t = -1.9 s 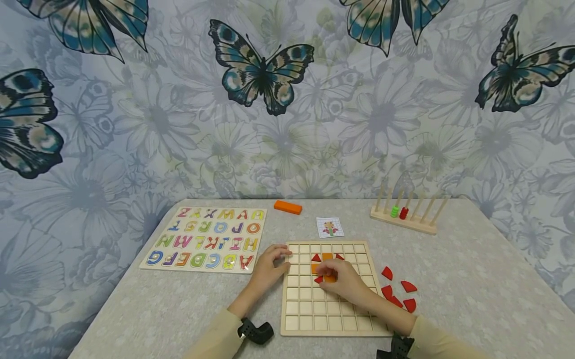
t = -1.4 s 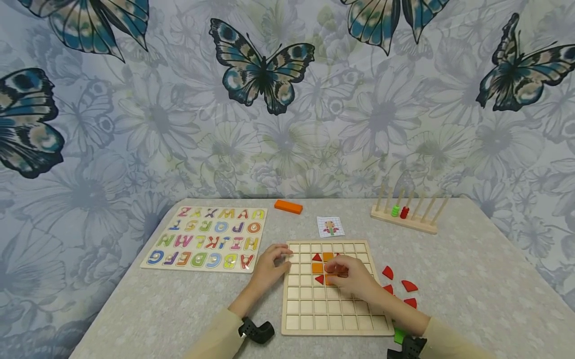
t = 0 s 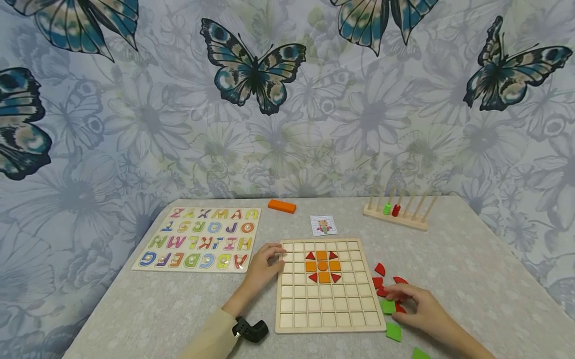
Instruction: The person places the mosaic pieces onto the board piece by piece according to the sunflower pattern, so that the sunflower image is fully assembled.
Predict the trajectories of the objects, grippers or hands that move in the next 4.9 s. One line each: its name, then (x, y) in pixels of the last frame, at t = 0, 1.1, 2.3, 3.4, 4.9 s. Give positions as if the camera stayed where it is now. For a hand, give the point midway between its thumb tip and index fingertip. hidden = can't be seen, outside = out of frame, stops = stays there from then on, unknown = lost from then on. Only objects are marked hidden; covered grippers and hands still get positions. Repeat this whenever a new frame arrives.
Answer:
green square tile: (388, 307) (325, 287) stops
green square tile: (394, 331) (394, 331) (394, 331) (394, 325) (327, 304)
right hand: (379, 301) (315, 282) (350, 291) (378, 319) (316, 304)

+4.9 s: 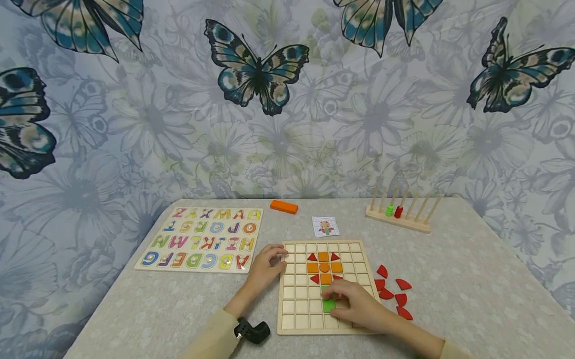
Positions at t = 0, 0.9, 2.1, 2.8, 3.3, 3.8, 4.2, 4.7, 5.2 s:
green square tile: (422, 356) (422, 356) (333, 313) (331, 321) stops
right hand: (318, 305) (390, 339) (316, 313) (316, 321) (363, 265) (368, 265) (369, 264) (369, 266) (363, 264)

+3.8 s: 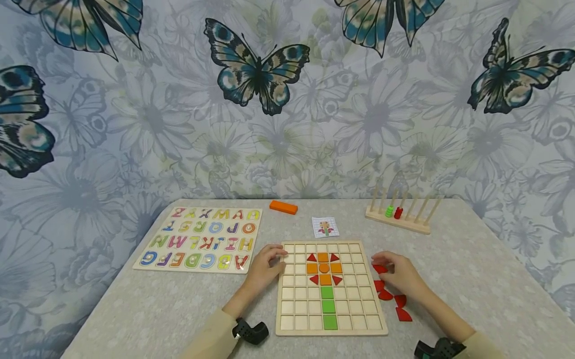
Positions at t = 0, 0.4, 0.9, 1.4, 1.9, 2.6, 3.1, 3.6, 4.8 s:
red quarter-circle tile: (380, 269) (381, 269) (378, 272) (372, 268) (340, 292) stops
red quarter-circle tile: (403, 285) (403, 285) (403, 285) (403, 285) (403, 285) (403, 285) (403, 285) (401, 285) (353, 293)
right hand: (368, 266) (369, 265) (368, 267) (362, 265) (330, 289) (352, 277) (392, 283) (388, 281) (345, 280)

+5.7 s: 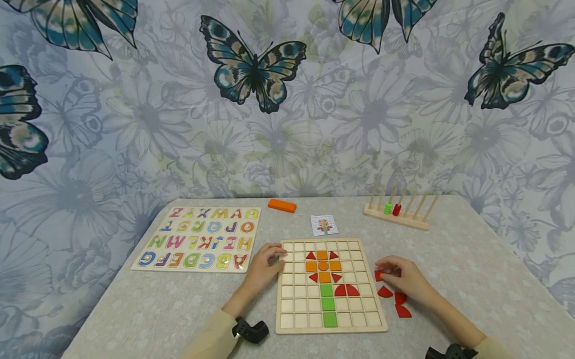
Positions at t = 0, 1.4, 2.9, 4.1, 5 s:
red quarter-circle tile: (379, 275) (341, 300) stops
red quarter-circle tile: (385, 292) (385, 292) (384, 292) (382, 281) (301, 290)
right hand: (370, 271) (326, 302) (371, 287) (372, 278) (293, 289)

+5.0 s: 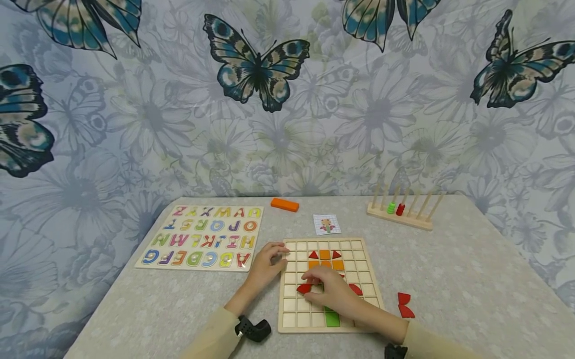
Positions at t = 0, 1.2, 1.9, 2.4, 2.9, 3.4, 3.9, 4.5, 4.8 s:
red quarter-circle tile: (403, 298) (403, 298) (403, 298) (403, 298) (399, 293) (396, 291) (395, 286) (329, 285) (316, 287)
right hand: (295, 288) (294, 289) (365, 288) (392, 296) (383, 289) (383, 288) (383, 282) (318, 283) (303, 286)

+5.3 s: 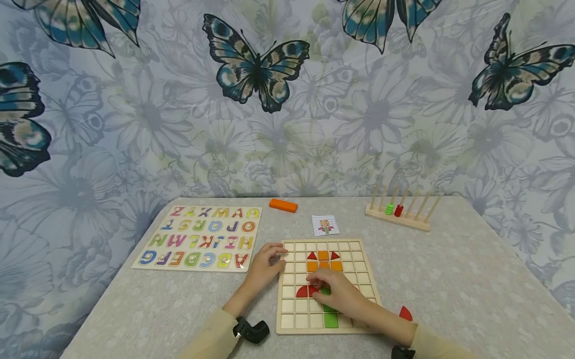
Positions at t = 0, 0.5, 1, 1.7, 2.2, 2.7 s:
red quarter-circle tile: (405, 313) (405, 313) (405, 313) (393, 298) (342, 292) (316, 299)
right hand: (302, 287) (358, 294) (393, 308) (378, 294) (328, 291) (302, 301)

